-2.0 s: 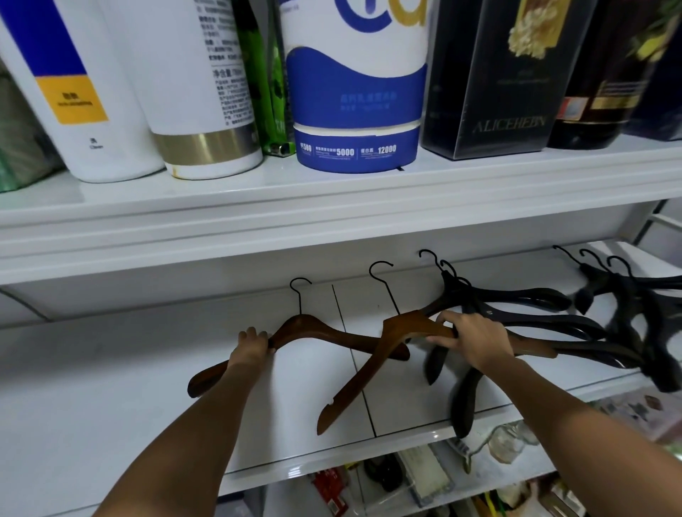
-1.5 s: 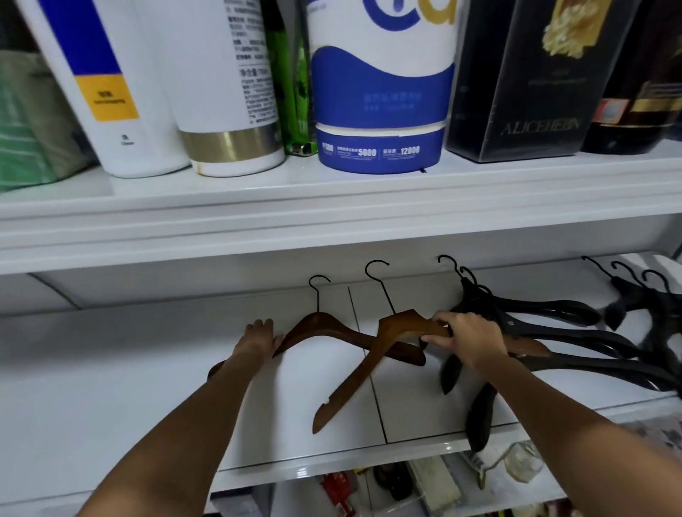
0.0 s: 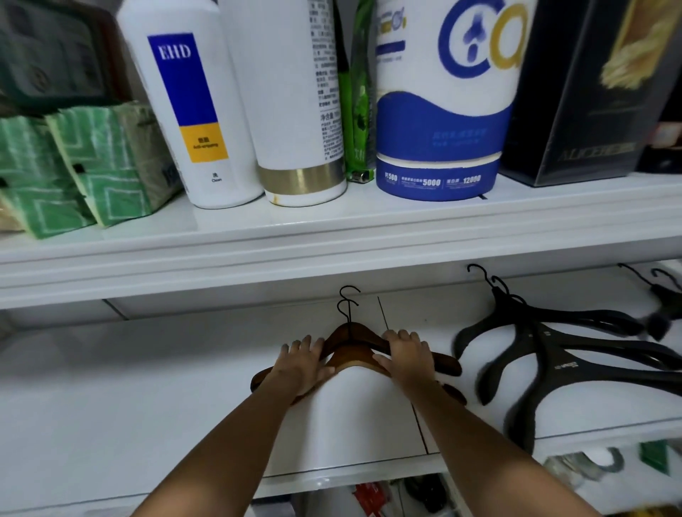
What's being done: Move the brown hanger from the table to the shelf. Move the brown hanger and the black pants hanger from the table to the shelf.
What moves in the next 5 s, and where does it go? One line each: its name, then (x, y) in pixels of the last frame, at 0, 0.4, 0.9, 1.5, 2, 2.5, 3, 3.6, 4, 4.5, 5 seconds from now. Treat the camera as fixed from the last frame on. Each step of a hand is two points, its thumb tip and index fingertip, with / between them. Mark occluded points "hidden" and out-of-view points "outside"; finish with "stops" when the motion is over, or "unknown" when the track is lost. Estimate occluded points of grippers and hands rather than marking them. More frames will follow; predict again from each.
brown wooden notched hanger: (354, 356) (345, 479) (345, 479) hidden hidden hidden hidden hidden hidden hidden hidden
left hand: (333, 364)/(321, 334) (395, 330)/(390, 296) outside unknown
right hand: (374, 349)/(383, 332) (436, 331)/(441, 305) outside unknown

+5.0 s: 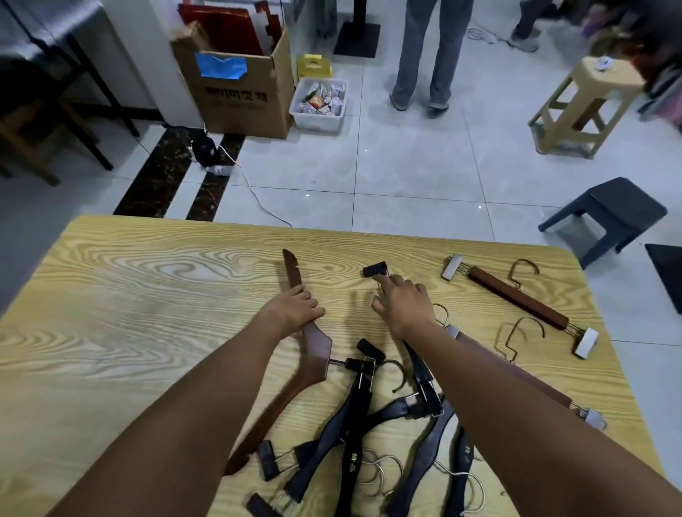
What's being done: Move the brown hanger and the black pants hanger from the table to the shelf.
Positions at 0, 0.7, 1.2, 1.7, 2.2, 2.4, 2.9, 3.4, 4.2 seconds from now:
brown wooden notched hanger: (314, 355) (227, 354) (222, 346) (220, 357) (221, 356) (217, 354) (202, 353) (208, 355) (237, 367)
black pants hanger with clips: (354, 442) (354, 442) (354, 442) (354, 442) (314, 399) (330, 376) (380, 329) (379, 287) (389, 299)
left hand: (301, 315)/(321, 304) (215, 325)/(219, 305) (203, 323)/(197, 300) (201, 334)/(188, 310) (199, 336)/(186, 312) (194, 334)/(181, 311) (181, 326)/(170, 299) (175, 319)/(171, 289) (196, 339)/(186, 311)
right hand: (375, 293)/(377, 272) (328, 290)/(329, 268) (326, 323)/(326, 300) (307, 365)/(325, 347) (298, 412)/(319, 407) (310, 389)/(330, 367) (357, 339)/(367, 316) (359, 296)/(374, 278) (370, 309)/(377, 289)

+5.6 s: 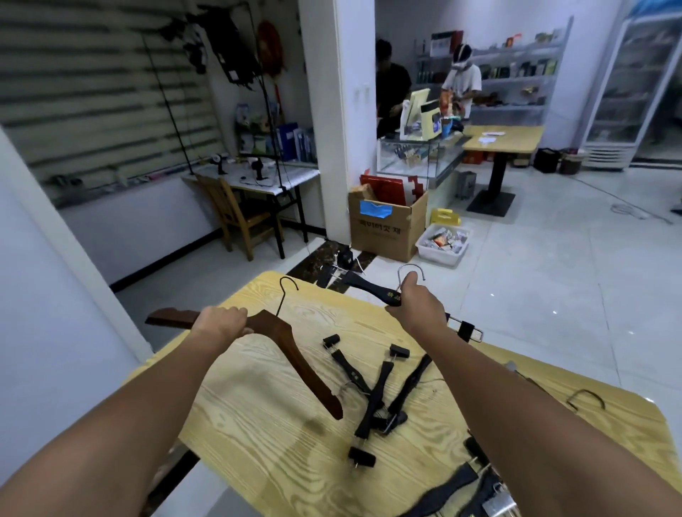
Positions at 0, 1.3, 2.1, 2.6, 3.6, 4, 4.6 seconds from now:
brown wooden notched hanger: (272, 325) outside hidden hidden hidden hidden hidden
black pants hanger with clips: (403, 302) outside hidden hidden hidden hidden hidden
left hand: (253, 324)/(238, 312) outside unknown
right hand: (390, 304)/(407, 287) outside unknown

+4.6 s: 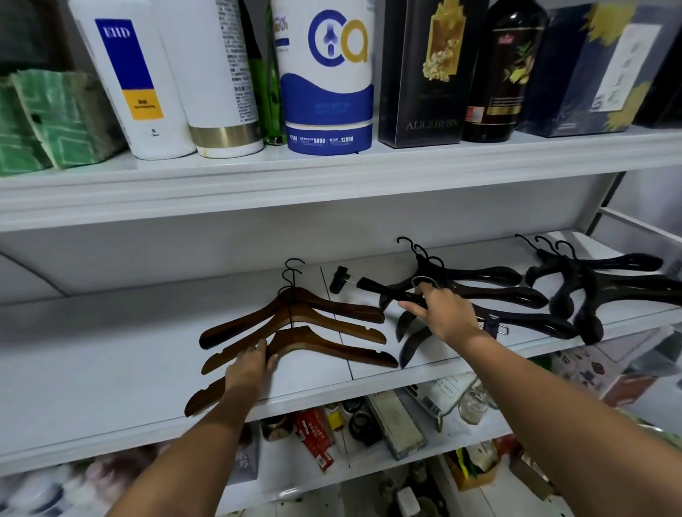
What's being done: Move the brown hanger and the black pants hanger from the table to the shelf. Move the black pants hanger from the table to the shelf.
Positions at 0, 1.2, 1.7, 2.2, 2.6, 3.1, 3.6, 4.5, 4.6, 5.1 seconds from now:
black pants hanger with clips: (418, 301) (347, 310) (278, 318) (160, 316) (103, 328) (99, 338) (96, 339) (68, 358) (68, 358) hidden
left hand: (277, 351)/(266, 345) (163, 364)/(150, 356) (117, 350)/(112, 332) (40, 334)/(41, 305) (21, 317)/(27, 286) (30, 323)/(40, 296) (8, 327)/(22, 300) (309, 277)/(320, 249) (358, 278)/(368, 249) outside
right hand: (400, 298)/(421, 287) (325, 309)/(342, 294) (264, 319)/(282, 301) (171, 319)/(194, 304) (126, 329)/(150, 314) (117, 342)/(139, 330) (134, 343)/(139, 331) (347, 285)/(365, 256) (403, 286)/(422, 260) outside

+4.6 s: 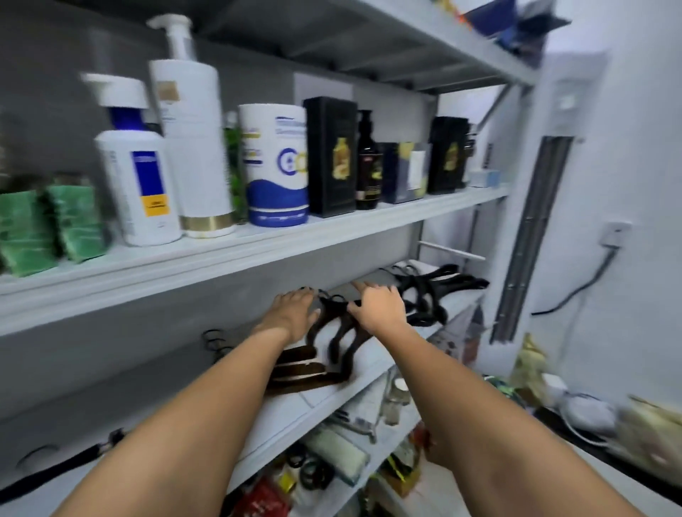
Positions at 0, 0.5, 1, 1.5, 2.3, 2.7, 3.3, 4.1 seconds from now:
left hand: (319, 306)/(315, 286) (489, 280)/(488, 257) (643, 354)/(650, 326) outside outside outside outside outside
right hand: (350, 303)/(354, 284) (574, 299)/(581, 276) outside outside outside outside outside outside

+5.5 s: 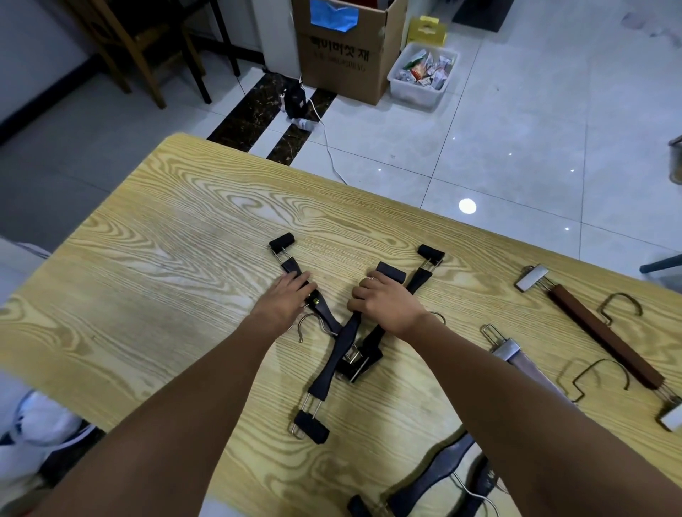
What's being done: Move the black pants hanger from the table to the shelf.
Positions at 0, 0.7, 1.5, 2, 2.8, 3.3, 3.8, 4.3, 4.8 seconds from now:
black pants hanger with clips: (341, 346) (340, 334) (393, 301) (404, 296) (404, 308) (413, 307) (398, 302) (389, 339) (294, 499)
black pants hanger with clips: (315, 302) (308, 303) (304, 302) (300, 299) (300, 232) (319, 187) (299, 150) (83, 252) outside
left hand: (302, 300)/(314, 275) (271, 303)/(299, 271) (313, 283)/(275, 266) (300, 278)/(273, 273) (310, 217)/(300, 181) (337, 166)/(325, 115) (343, 144)/(347, 66) (134, 223)/(195, 156) outside
right hand: (381, 318)/(365, 315) (365, 321)/(368, 306) (438, 294)/(435, 281) (441, 291)/(446, 278) (451, 316)/(453, 302) (465, 317)/(470, 305) (468, 310)/(474, 301) (430, 332)/(464, 317) (349, 487)/(382, 421)

